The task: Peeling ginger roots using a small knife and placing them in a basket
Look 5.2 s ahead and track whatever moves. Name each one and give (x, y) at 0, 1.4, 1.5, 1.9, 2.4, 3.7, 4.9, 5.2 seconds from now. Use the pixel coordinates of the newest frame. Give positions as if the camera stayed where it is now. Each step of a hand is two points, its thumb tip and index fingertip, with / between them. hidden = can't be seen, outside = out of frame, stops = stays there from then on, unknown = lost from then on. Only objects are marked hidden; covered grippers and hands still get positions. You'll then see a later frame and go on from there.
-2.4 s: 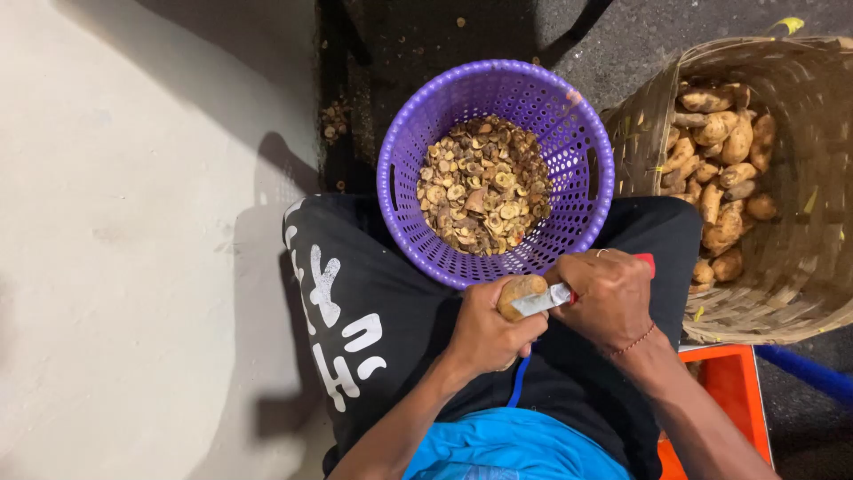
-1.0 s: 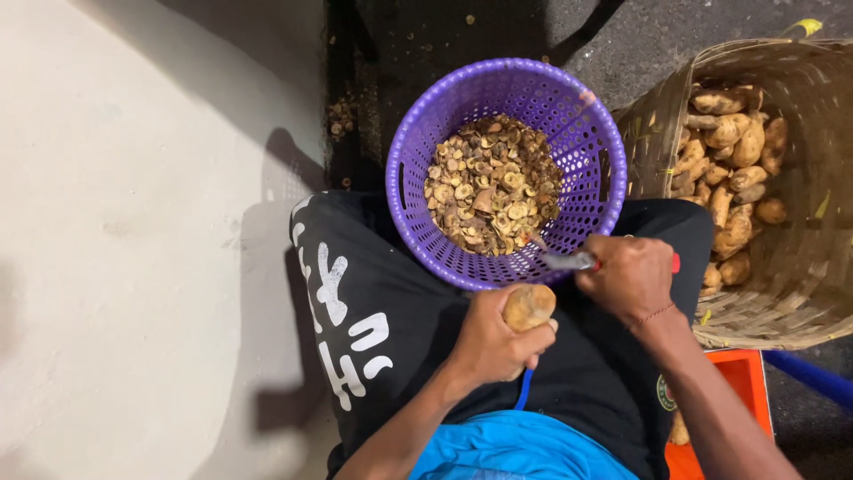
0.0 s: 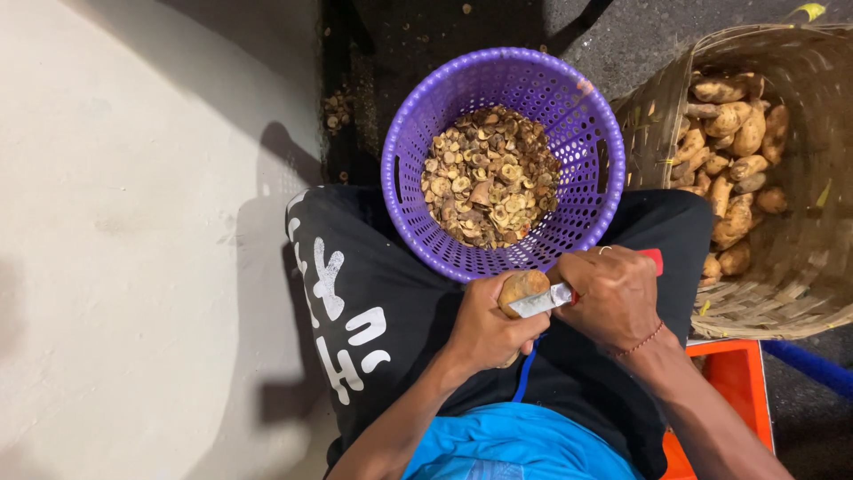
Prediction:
red-handled knife: (573, 291) (580, 283) (592, 264) (583, 284) (579, 286) (567, 283) (565, 279) (616, 244)
left hand: (549, 317)/(538, 316) (541, 302)/(524, 302) (537, 307)/(521, 307) (539, 301)/(532, 293) (537, 300)/(523, 298) (545, 329)/(538, 325) (540, 313)/(533, 317) (551, 308)/(538, 309)
right hand: (557, 283)/(572, 287) (560, 278)/(582, 282) (582, 264)/(598, 271) (570, 283)/(586, 287) (564, 283)/(578, 285) (553, 271)/(570, 280) (552, 278)/(566, 279) (601, 239)/(619, 259)

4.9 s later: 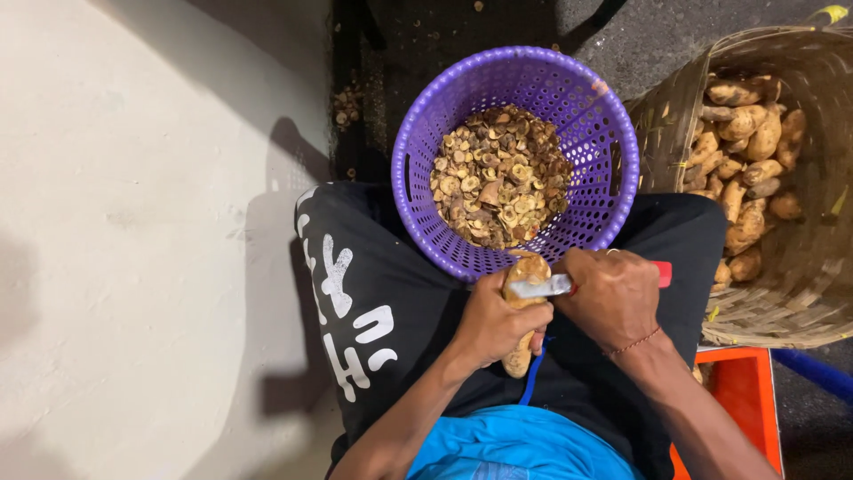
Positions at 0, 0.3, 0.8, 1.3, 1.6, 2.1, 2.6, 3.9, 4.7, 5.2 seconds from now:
red-handled knife: (576, 283) (628, 248) (579, 289) (583, 280) (618, 245) (619, 238) (582, 296) (576, 296) (617, 274) (584, 289)
long tan ginger root: (522, 313) (531, 308) (526, 311) (527, 313) (530, 310) (516, 286) (526, 291) (523, 288) (523, 287) (528, 293)
left hand: (551, 316)/(543, 320) (562, 312)/(548, 312) (554, 318)/(548, 311) (553, 322)/(545, 316) (557, 320)/(550, 313) (542, 281)/(542, 270) (544, 315)/(536, 316) (549, 309)/(531, 315) (544, 305)/(530, 311) (556, 311)/(538, 316)
right hand: (562, 281)/(577, 282) (613, 243)/(631, 263) (568, 286)/(586, 291) (569, 268)/(586, 279) (602, 253)/(620, 255) (598, 229)/(614, 251) (566, 283)/(590, 294) (569, 290)/(577, 292) (604, 270)/(610, 283) (570, 284)/(582, 289)

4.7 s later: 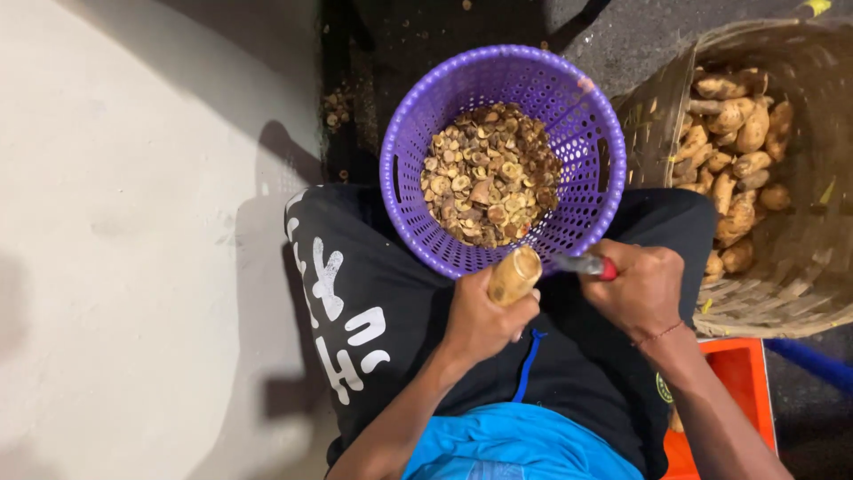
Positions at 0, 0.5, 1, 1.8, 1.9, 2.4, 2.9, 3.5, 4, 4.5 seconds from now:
red-handled knife: (606, 268) (573, 284) (599, 253) (566, 292) (566, 290) (606, 250) (562, 289) (595, 235) (567, 289) (583, 263)
long tan ginger root: (512, 284) (517, 290) (521, 309) (519, 291) (519, 292) (514, 292) (512, 295) (506, 313) (513, 284) (519, 298)
left hand: (533, 301)/(519, 308) (545, 307)/(527, 313) (545, 327)/(529, 313) (541, 319)/(535, 310) (544, 315)/(536, 308) (539, 315)/(533, 311) (539, 313)/(531, 304) (532, 343)/(527, 340) (535, 311)/(524, 311) (537, 323)/(528, 321)
right hand: (593, 264)/(600, 277) (559, 280)/(571, 284) (585, 256)/(600, 260) (556, 281)/(570, 289) (555, 279)/(568, 285) (601, 254)/(611, 261) (556, 285)/(565, 285) (591, 237)/(607, 243) (557, 287)/(571, 290) (579, 265)/(593, 270)

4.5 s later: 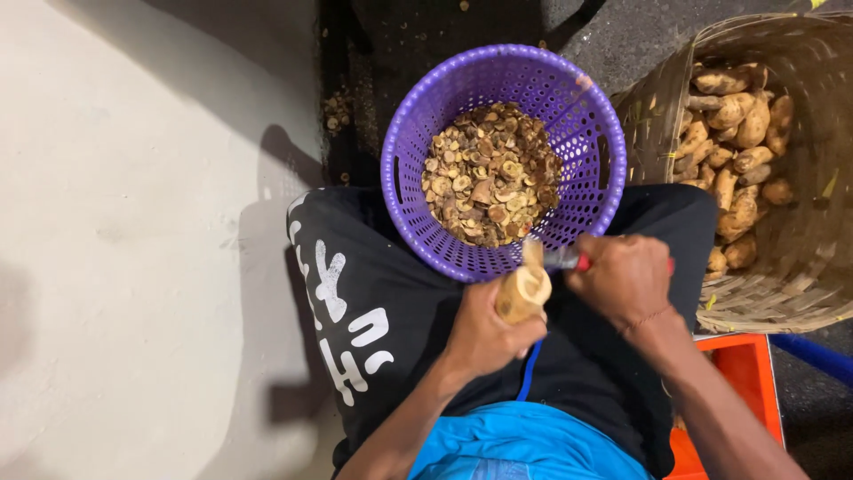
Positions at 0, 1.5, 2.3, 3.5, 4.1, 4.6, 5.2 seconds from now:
red-handled knife: (584, 263) (607, 244) (564, 283) (560, 277) (600, 245) (569, 292) (572, 290)
left hand: (539, 323)/(530, 321) (542, 319)/(534, 285) (536, 304)/(526, 309) (524, 296)/(509, 297) (539, 332)/(527, 324) (537, 314)/(520, 313) (548, 318)/(531, 310)
right hand: (580, 265)/(595, 269) (597, 253)/(606, 260) (557, 280)/(566, 284) (549, 279)/(561, 282) (591, 254)/(602, 258) (558, 287)/(571, 292) (557, 281)/(574, 291)

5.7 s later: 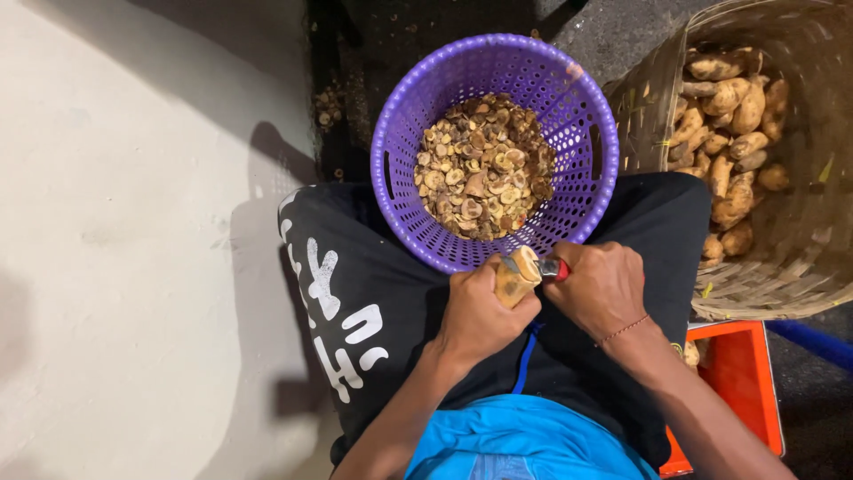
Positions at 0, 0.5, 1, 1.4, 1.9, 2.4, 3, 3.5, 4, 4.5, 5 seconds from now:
red-handled knife: (560, 269) (556, 272) (575, 242) (563, 282) (552, 279) (560, 275) (558, 268) (568, 255) (611, 242) (616, 263) (640, 288)
long tan ginger root: (514, 279) (513, 281) (498, 263) (505, 269) (505, 270) (509, 277) (511, 274) (514, 282) (508, 290) hidden hidden
left hand: (526, 288)/(506, 290) (517, 288)/(505, 272) (523, 271)/(506, 243) (534, 280)/(518, 270) (528, 283)/(512, 268) (526, 290)/(513, 287) (522, 280)/(510, 273) (533, 300)/(519, 289) (532, 302)/(530, 293) unknown
right hand: (550, 270)/(568, 275) (543, 270)/(561, 275) (566, 249)/(574, 256) (553, 275)/(553, 277) (546, 273)/(555, 275) (544, 262)/(558, 269) (550, 271)/(563, 272) (563, 258)/(572, 262) (600, 249)/(603, 257) (574, 247)/(604, 289) (607, 266)/(609, 288)

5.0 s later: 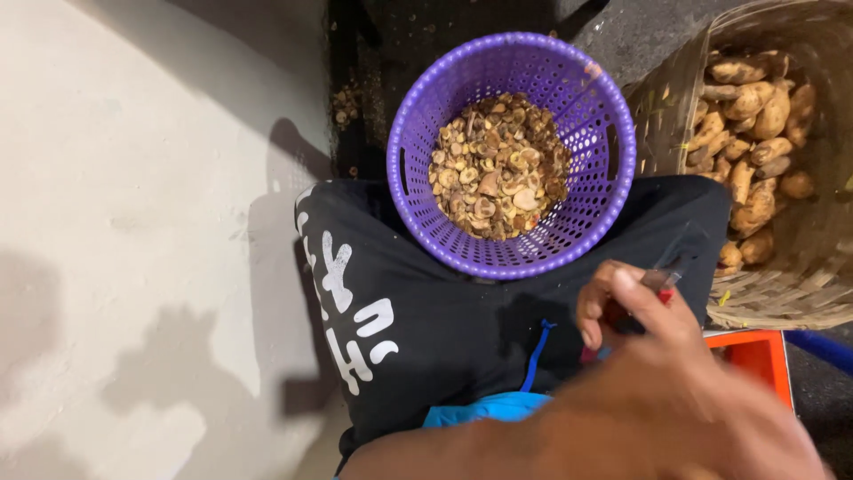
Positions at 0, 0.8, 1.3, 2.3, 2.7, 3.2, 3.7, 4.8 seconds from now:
red-handled knife: (653, 293) (622, 282) (651, 252) (587, 297) (583, 303) (609, 292) (588, 289) (794, 322)
long tan ginger root: hidden (538, 304) (517, 305) (537, 300) (537, 313) (519, 327) (499, 291) (832, 246)
left hand: outside (561, 290)/(572, 255) (557, 297)/(549, 287) (567, 305)/(539, 320) (561, 321)/(538, 322) (557, 316)/(540, 324) (488, 240)/(511, 267) (506, 259)/(502, 252)
right hand: (619, 270)/(621, 293) (554, 294)/(553, 261) (618, 219)/(605, 267) (573, 255)/(593, 295) (565, 261)/(590, 300) (585, 252)/(613, 297) (547, 280)/(550, 296) outside/(814, 257)

